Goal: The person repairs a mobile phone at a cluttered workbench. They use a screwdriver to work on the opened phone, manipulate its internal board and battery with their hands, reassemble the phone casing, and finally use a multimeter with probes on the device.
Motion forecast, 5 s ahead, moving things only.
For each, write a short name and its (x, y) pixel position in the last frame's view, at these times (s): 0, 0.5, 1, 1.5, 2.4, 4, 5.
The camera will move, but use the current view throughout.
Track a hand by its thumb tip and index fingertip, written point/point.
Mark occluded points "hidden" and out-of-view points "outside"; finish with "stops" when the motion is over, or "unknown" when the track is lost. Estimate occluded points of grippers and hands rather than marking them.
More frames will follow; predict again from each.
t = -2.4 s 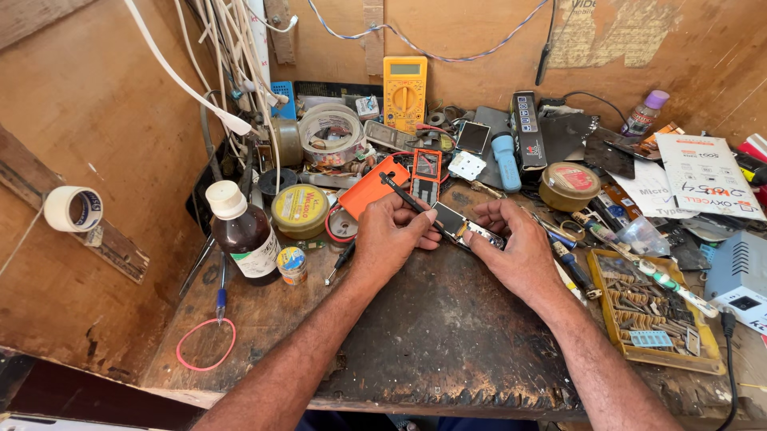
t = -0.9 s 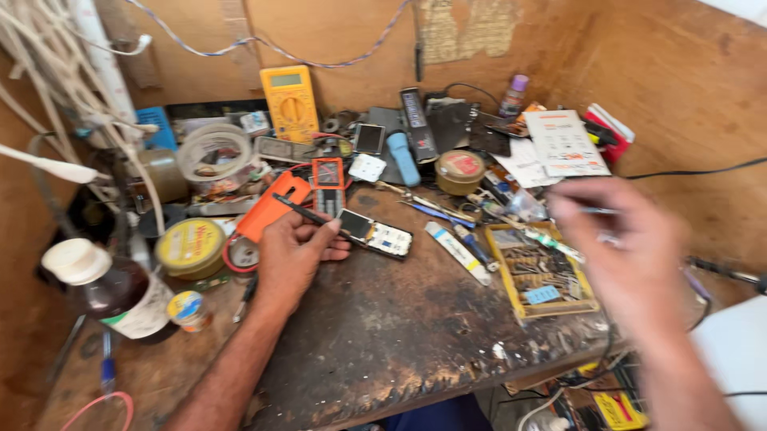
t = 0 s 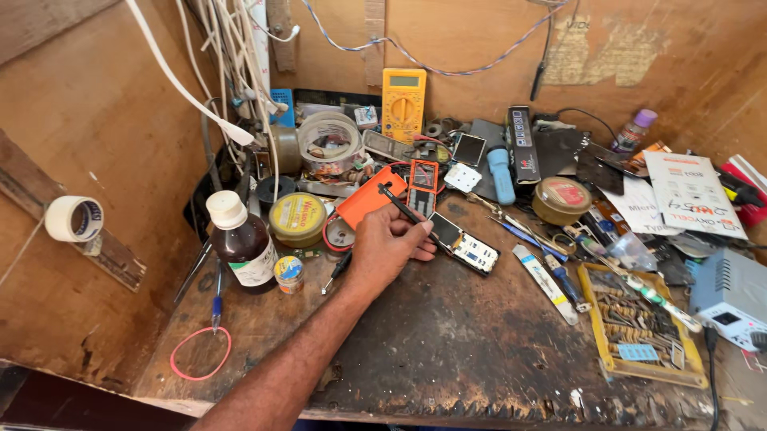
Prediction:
purple-handled soldering iron: (753, 317) (689, 268) (543, 266) (541, 273) stops

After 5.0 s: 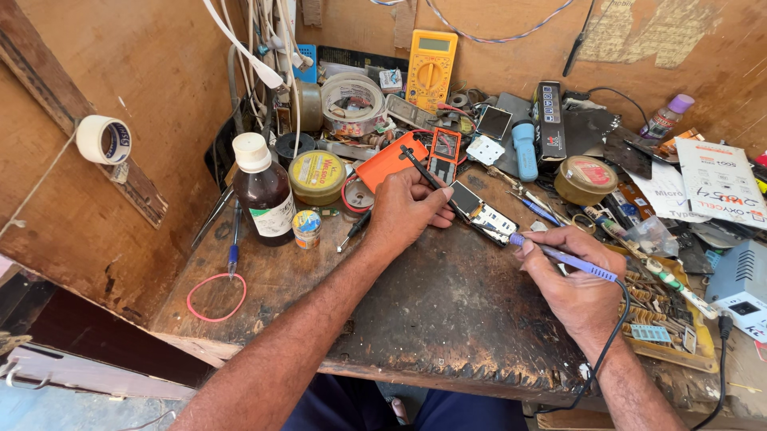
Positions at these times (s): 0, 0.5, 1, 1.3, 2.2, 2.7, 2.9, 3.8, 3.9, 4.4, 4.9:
purple-handled soldering iron: (558, 255) (558, 256) (575, 245) (573, 243) (572, 244) (570, 246) (569, 246) (569, 246) (569, 246) (551, 235) (513, 221)
right hand: (528, 244)/(527, 237) (526, 245)/(528, 236) (550, 232)/(552, 221) (549, 230)/(551, 218) (549, 231)/(549, 219) (544, 232)/(546, 219) (544, 231)/(546, 218) (545, 232)/(545, 219) (545, 232)/(544, 218) (519, 225)/(517, 207) (478, 228)/(482, 204)

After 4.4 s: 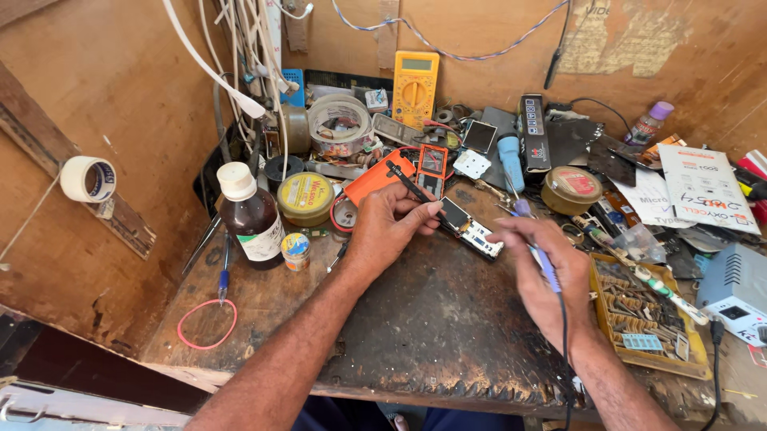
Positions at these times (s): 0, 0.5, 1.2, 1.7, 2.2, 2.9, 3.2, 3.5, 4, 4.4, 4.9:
purple-handled soldering iron: (537, 245) (500, 233) (495, 229) (493, 225) (526, 222) (532, 229) stops
right hand: (505, 237)/(502, 219) (466, 241)/(468, 218) (465, 237)/(470, 220) (471, 234)/(478, 220) (491, 219)/(505, 213) (500, 219)/(512, 214) stops

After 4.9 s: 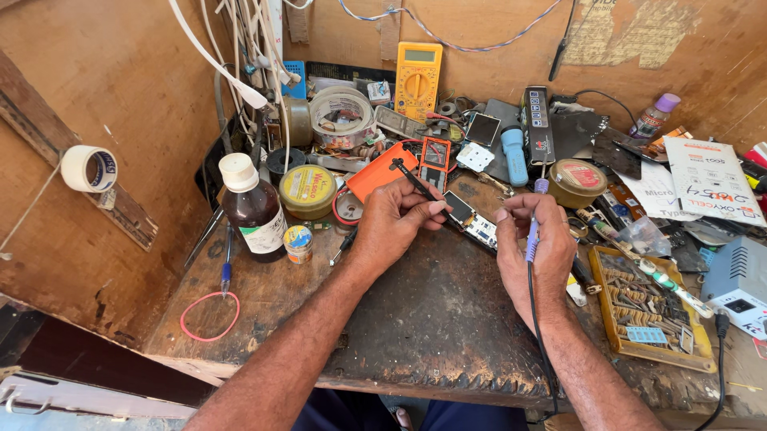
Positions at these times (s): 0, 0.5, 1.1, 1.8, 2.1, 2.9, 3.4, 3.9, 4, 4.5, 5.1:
purple-handled soldering iron: (535, 221) (535, 222) (535, 222) (534, 222) (533, 222) (535, 222) (534, 223) (534, 223) (535, 223) (542, 230) (554, 252)
right hand: (502, 214)/(512, 209) (502, 213)/(512, 209) (502, 214)/(512, 210) (502, 214)/(512, 209) (502, 214)/(512, 211) (502, 214)/(511, 211) (504, 214)/(512, 210) (502, 214)/(512, 211) (505, 213)/(513, 209) (537, 202)/(520, 186) (522, 239)/(519, 229)

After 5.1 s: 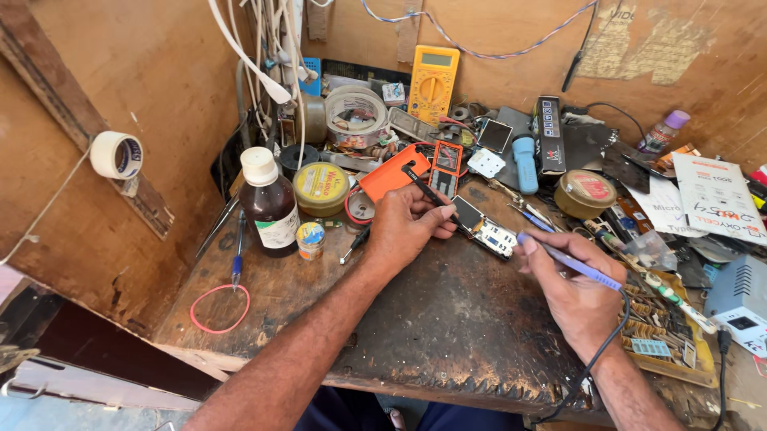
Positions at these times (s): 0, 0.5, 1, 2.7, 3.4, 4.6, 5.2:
right hand: (533, 245)/(530, 235) (522, 258)/(525, 247) (521, 257)/(523, 248) (522, 257)/(525, 248) (523, 257)/(524, 248) (524, 256)/(526, 246) (527, 253)/(532, 245)

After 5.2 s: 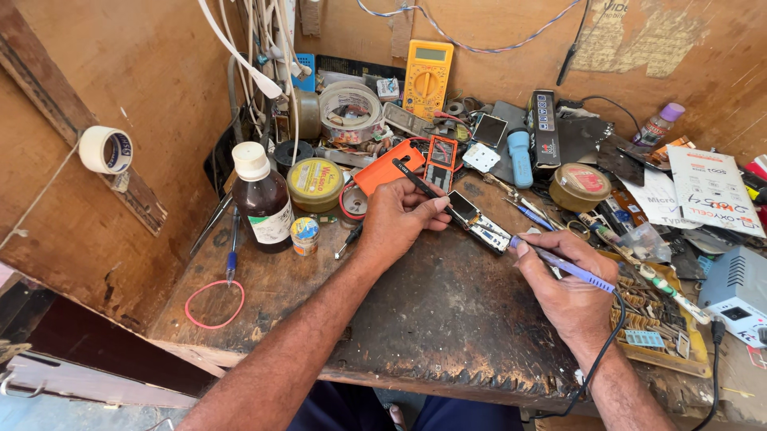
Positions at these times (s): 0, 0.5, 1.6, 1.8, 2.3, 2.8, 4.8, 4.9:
black tweezers: (419, 184) (422, 185) (419, 183) (415, 179) (414, 178) hidden (370, 221) (370, 221)
purple-handled soldering iron: (557, 261) (558, 260) (525, 261) (526, 260) (531, 261) (554, 259) hidden hidden
left hand: (443, 200)/(443, 196) (443, 199)/(444, 195) (438, 196)/(439, 189) (435, 194)/(437, 186) (436, 193)/(436, 186) (423, 192)/(416, 180) (441, 230)/(466, 182) (442, 233)/(466, 185)
right hand: (521, 248)/(525, 239) (522, 245)/(525, 236) (495, 246)/(488, 232) (495, 247)/(488, 233) (500, 244)/(493, 230) (533, 236)/(538, 210) unknown

